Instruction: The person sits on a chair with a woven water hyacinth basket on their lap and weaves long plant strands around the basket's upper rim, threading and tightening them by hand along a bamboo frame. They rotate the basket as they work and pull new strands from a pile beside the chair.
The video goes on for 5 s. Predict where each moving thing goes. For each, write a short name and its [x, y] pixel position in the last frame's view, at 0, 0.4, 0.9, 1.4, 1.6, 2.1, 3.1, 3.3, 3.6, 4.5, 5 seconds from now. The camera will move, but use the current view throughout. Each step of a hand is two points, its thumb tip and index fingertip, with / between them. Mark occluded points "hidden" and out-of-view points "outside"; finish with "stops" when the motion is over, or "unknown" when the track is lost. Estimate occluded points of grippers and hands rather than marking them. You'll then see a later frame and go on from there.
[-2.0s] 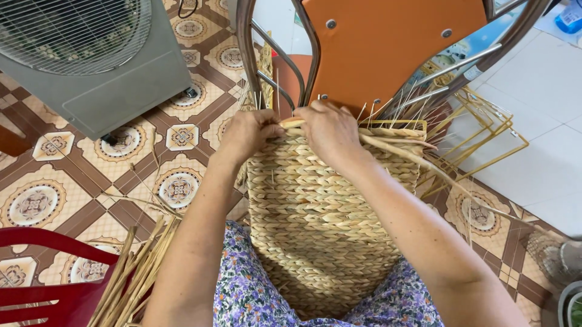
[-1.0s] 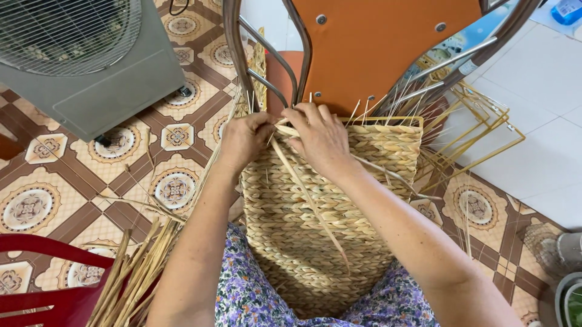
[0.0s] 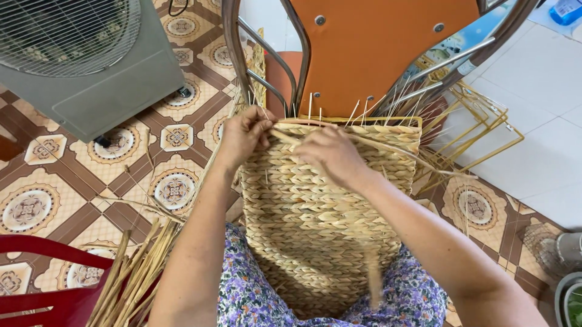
long water hyacinth weaving strand: [380, 146] [296, 134] [372, 239] [356, 199] [356, 198] [386, 136] [407, 92] [412, 82] [398, 62] [377, 118] [307, 129]
short water hyacinth weaving strand: [368, 250] [383, 95] [352, 121] [307, 131] [306, 130] [295, 141] [393, 159] [395, 162] [301, 147] [311, 217] [315, 207]
left hand: [270, 123]/[274, 122] [276, 124]/[276, 126] [278, 124]/[275, 123] [277, 123]/[281, 115] [278, 129]/[276, 120] [281, 142]/[287, 126] [291, 130]/[288, 125] [289, 130]/[281, 131] [286, 133]/[282, 130] [290, 128]/[288, 125] [292, 125]/[296, 120]
right hand: [305, 156]/[291, 150] [304, 119]/[298, 116] [284, 134]/[288, 131] [320, 136]/[341, 135] [321, 135]/[343, 136] [307, 158]/[305, 131] [319, 135]/[314, 127] [318, 132]/[309, 125] [306, 131]/[302, 133] [301, 140]/[300, 130] [310, 134]/[333, 135]

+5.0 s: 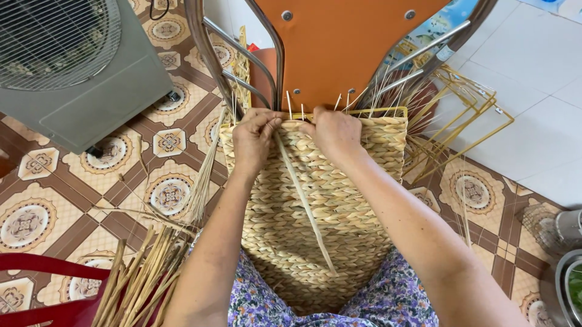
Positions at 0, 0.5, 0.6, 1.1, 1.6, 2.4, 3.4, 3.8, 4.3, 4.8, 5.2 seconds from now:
long water hyacinth weaving strand: [293, 124] [381, 138] [368, 134] [300, 134] [346, 183] [354, 126] [406, 137] [399, 146] [389, 134] [347, 134] [335, 142]
short water hyacinth weaving strand: [305, 202] [307, 203] [293, 210] [354, 71] [311, 123] [298, 143] [392, 178] [308, 137] [322, 139] [342, 109] [318, 107]
left hand: [277, 122]/[281, 116] [279, 123]/[282, 119] [279, 122]/[283, 120] [286, 122]/[283, 124] [288, 129]/[294, 122] [289, 120]/[286, 120] [295, 124]/[295, 119] [279, 121]/[281, 109] [299, 121]/[300, 120] [302, 122]/[297, 122] [297, 124]/[293, 124]
right hand: [296, 129]/[319, 129] [301, 150]/[301, 138] [293, 166]/[284, 156] [304, 117]/[294, 108] [313, 130]/[322, 118] [304, 151]/[310, 136] [306, 131]/[306, 120] [310, 125]/[315, 125] [324, 147]/[329, 136] [378, 103]/[379, 99] [329, 104]/[324, 99]

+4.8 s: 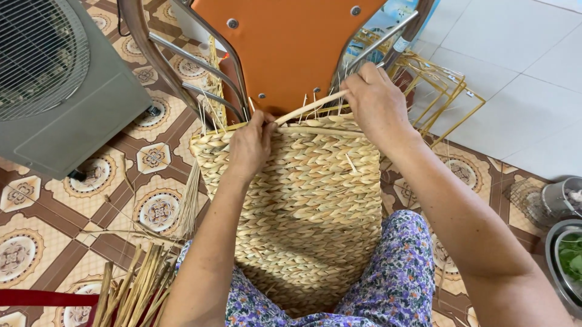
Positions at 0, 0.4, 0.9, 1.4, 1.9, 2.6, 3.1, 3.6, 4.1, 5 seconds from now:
woven water hyacinth basket: [293, 211] [290, 210] [288, 215] [301, 215] [305, 203] [316, 212] [319, 202] [323, 198] [313, 212] [308, 221]
long water hyacinth weaving strand: [320, 131] [309, 140] [283, 136] [303, 142] [330, 148] [356, 173] [370, 194] [380, 192] [363, 206] [341, 228]
short water hyacinth weaving strand: [311, 107] [286, 108] [279, 122] [282, 111] [297, 108] [293, 125] [322, 130] [332, 136] [312, 134] [307, 167]
left hand: [274, 124]/[269, 125] [268, 127]/[264, 127] [267, 129]/[263, 126] [270, 125]/[266, 123] [283, 126]/[281, 129] [282, 139]/[280, 147] [307, 140]/[307, 149] [316, 147]/[315, 154] [295, 148]/[297, 154] [298, 177]/[297, 181]
right hand: [344, 97]/[345, 93] [297, 103]/[291, 99] [289, 124]/[282, 111] [296, 123]/[295, 103] [307, 106]/[305, 100] [404, 102]/[400, 94] [394, 161]/[393, 156] [386, 172]/[382, 168] [389, 176]/[381, 172] [395, 164]/[383, 171]

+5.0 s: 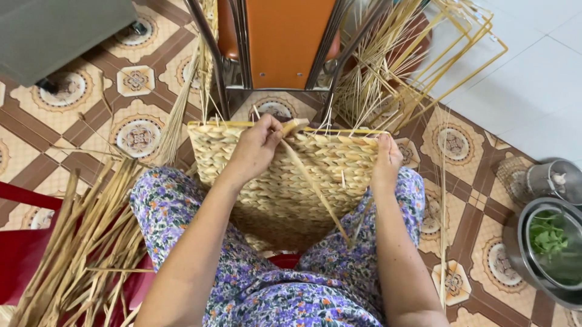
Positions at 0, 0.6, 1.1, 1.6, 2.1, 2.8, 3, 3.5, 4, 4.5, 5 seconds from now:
woven water hyacinth basket: [286, 182] [287, 175] [285, 172] [286, 174] [287, 179] [287, 180] [285, 186] [283, 180] [286, 176] [289, 168] [292, 169]
long water hyacinth weaving strand: [318, 193] [313, 186] [310, 179] [308, 180] [320, 189] [332, 185] [327, 191] [328, 190] [329, 190] [337, 202] [333, 199]
short water hyacinth weaving strand: [293, 125] [296, 132] [290, 142] [283, 129] hidden hidden hidden hidden hidden hidden hidden
left hand: [282, 135]/[281, 140] [279, 136]/[277, 135] [276, 139]/[274, 133] [283, 138]/[268, 136] [284, 129]/[273, 128] [276, 131]/[273, 124] [280, 131]/[278, 124] [277, 124]/[278, 124] [273, 127]/[275, 118] [312, 126]/[311, 120] [314, 132]/[317, 126]
right hand: [386, 137]/[373, 142] [313, 109]/[303, 108] [299, 124]/[293, 125] [313, 107]/[317, 110] [309, 123]/[291, 114] [321, 120]/[320, 123] [331, 123]/[325, 125] [335, 120]/[316, 121] [331, 125]/[316, 123] [332, 120]/[322, 118] [326, 120]/[320, 119]

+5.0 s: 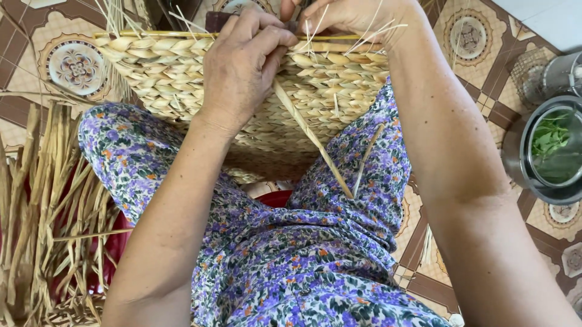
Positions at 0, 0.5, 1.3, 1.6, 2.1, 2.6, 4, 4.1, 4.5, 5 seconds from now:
woven water hyacinth basket: [264, 102] [255, 107] [256, 87] [256, 87] [256, 87] [256, 87] [250, 124] stops
long water hyacinth weaving strand: [314, 141] [308, 134] [292, 112] [292, 112] [292, 112] [292, 112] outside [440, 35] [308, 72] [308, 69]
short water hyacinth weaving strand: hidden [304, 34] [194, 122] [215, 143] [352, 63] [335, 64] [359, 109] [349, 111] [308, 119] [314, 116]
left hand: [285, 49]/[289, 41] [247, 32]/[248, 30] [226, 91]/[231, 80] [242, 107]/[239, 102] [249, 67]/[252, 56] [214, 56]/[219, 48] [246, 60]/[246, 48] [256, 59]/[253, 55] [270, 70]/[273, 53] [268, 62]/[269, 58]

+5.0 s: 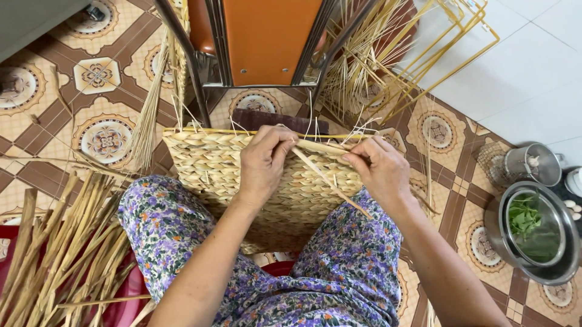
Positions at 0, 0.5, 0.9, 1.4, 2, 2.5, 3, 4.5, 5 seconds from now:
long water hyacinth weaving strand: [326, 148] [412, 181] [301, 156] [325, 171] [330, 168] [352, 195] [360, 203] [356, 194] [353, 196]
short water hyacinth weaving strand: [331, 183] [355, 156] [307, 129] [325, 147] [333, 146] [338, 145] [345, 148] [343, 149] [347, 153]
left hand: [297, 143]/[299, 140] [300, 153]/[302, 136] [294, 144]/[293, 140] [303, 146]/[311, 134] [279, 164]/[296, 138] [276, 172]/[281, 143] [93, 212]/[81, 213] [292, 157]/[293, 144] [296, 152]/[298, 144]
right hand: [344, 156]/[357, 156] [338, 158]/[330, 148] [304, 147]/[304, 135] [341, 155]/[353, 149] [352, 151]/[364, 155] [309, 176]/[310, 150] [312, 176]/[311, 154] [571, 203]/[558, 195] unknown

